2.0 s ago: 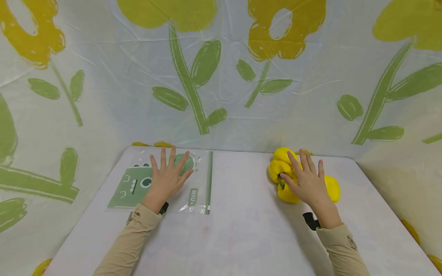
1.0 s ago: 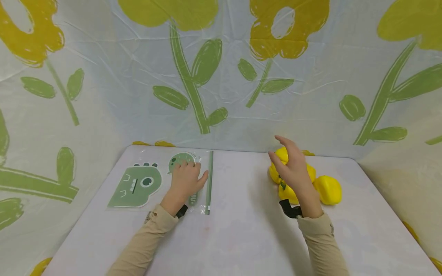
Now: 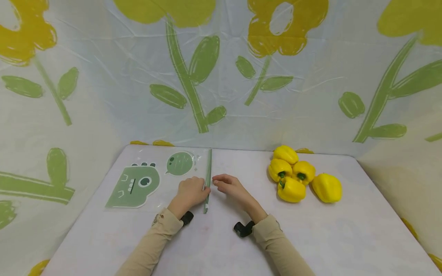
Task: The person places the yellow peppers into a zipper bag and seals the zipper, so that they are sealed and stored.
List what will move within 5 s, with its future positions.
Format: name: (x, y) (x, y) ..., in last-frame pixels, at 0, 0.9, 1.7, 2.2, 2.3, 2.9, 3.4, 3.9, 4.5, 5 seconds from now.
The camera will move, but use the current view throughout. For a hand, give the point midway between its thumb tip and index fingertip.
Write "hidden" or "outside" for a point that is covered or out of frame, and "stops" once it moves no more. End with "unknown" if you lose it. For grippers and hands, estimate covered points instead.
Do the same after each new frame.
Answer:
yellow bell pepper: (291, 190) (291, 190) (291, 190) (291, 190) (291, 190) (291, 190) (291, 190) (288, 189) (287, 189) (282, 193)
left hand: (205, 191) (207, 189) (207, 184) (205, 177) stops
right hand: (216, 181) (218, 181) (222, 178) (222, 177) (223, 176) (247, 158) (289, 163) (290, 188) (289, 188) (283, 192)

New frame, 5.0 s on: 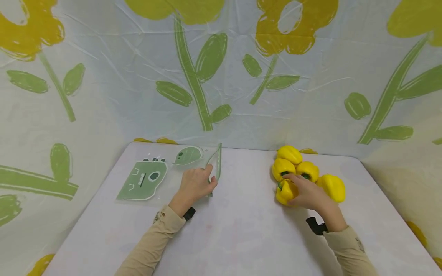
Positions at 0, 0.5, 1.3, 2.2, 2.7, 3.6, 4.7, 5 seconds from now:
yellow bell pepper: (288, 192) (277, 191) (257, 150) (223, 162) (217, 165) (212, 161) stops
right hand: (287, 192) (276, 190) (258, 145) (224, 160) (219, 164) (217, 163) (223, 162) (250, 150)

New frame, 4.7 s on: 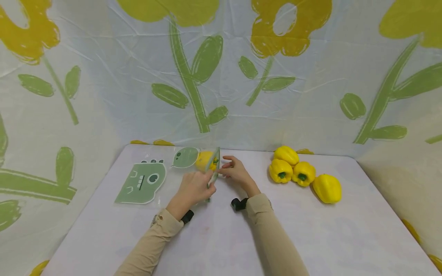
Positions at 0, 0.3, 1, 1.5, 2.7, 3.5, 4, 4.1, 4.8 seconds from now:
yellow bell pepper: (280, 171) (280, 171) (280, 170) (277, 169) (256, 167) (227, 164) (224, 162) (223, 163) (215, 162)
right hand: (221, 163) (247, 151) (277, 164) (277, 168) (259, 167) (230, 165) (228, 163) (227, 163) (218, 164)

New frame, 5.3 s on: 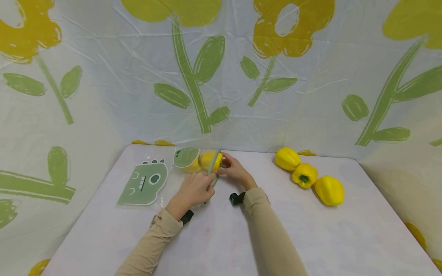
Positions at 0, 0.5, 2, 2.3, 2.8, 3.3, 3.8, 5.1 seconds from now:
large yellow bell pepper: (329, 191) (329, 191) (329, 191) (329, 191) (329, 191) (330, 191) (337, 181) (280, 148)
right hand: (217, 162) (218, 161) (249, 153) (288, 147) (335, 174) (333, 183) (340, 173) (284, 145)

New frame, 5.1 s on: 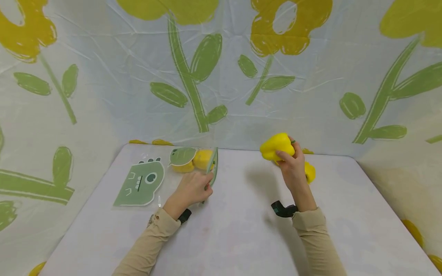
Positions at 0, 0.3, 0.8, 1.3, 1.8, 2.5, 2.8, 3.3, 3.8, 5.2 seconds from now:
large yellow bell pepper: (278, 147) (254, 146) (226, 160) (213, 172) (206, 172) (200, 170) (197, 169) stops
right hand: (282, 144) (259, 143) (232, 158) (219, 171) (213, 172) (216, 176) (214, 177) (216, 175) (282, 147) (307, 168)

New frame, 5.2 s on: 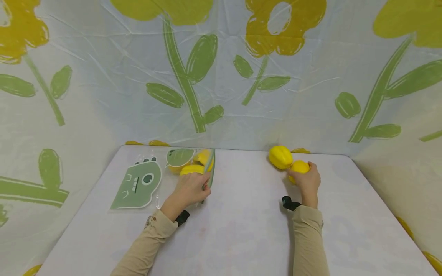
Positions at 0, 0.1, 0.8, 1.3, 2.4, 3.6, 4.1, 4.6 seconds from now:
yellow bell pepper: (298, 171) (301, 168) (278, 150) (232, 161) (211, 175) (223, 167) (214, 170) (201, 172)
right hand: (303, 167) (306, 166) (280, 149) (234, 161) (213, 176) (228, 169) (217, 171) (211, 176)

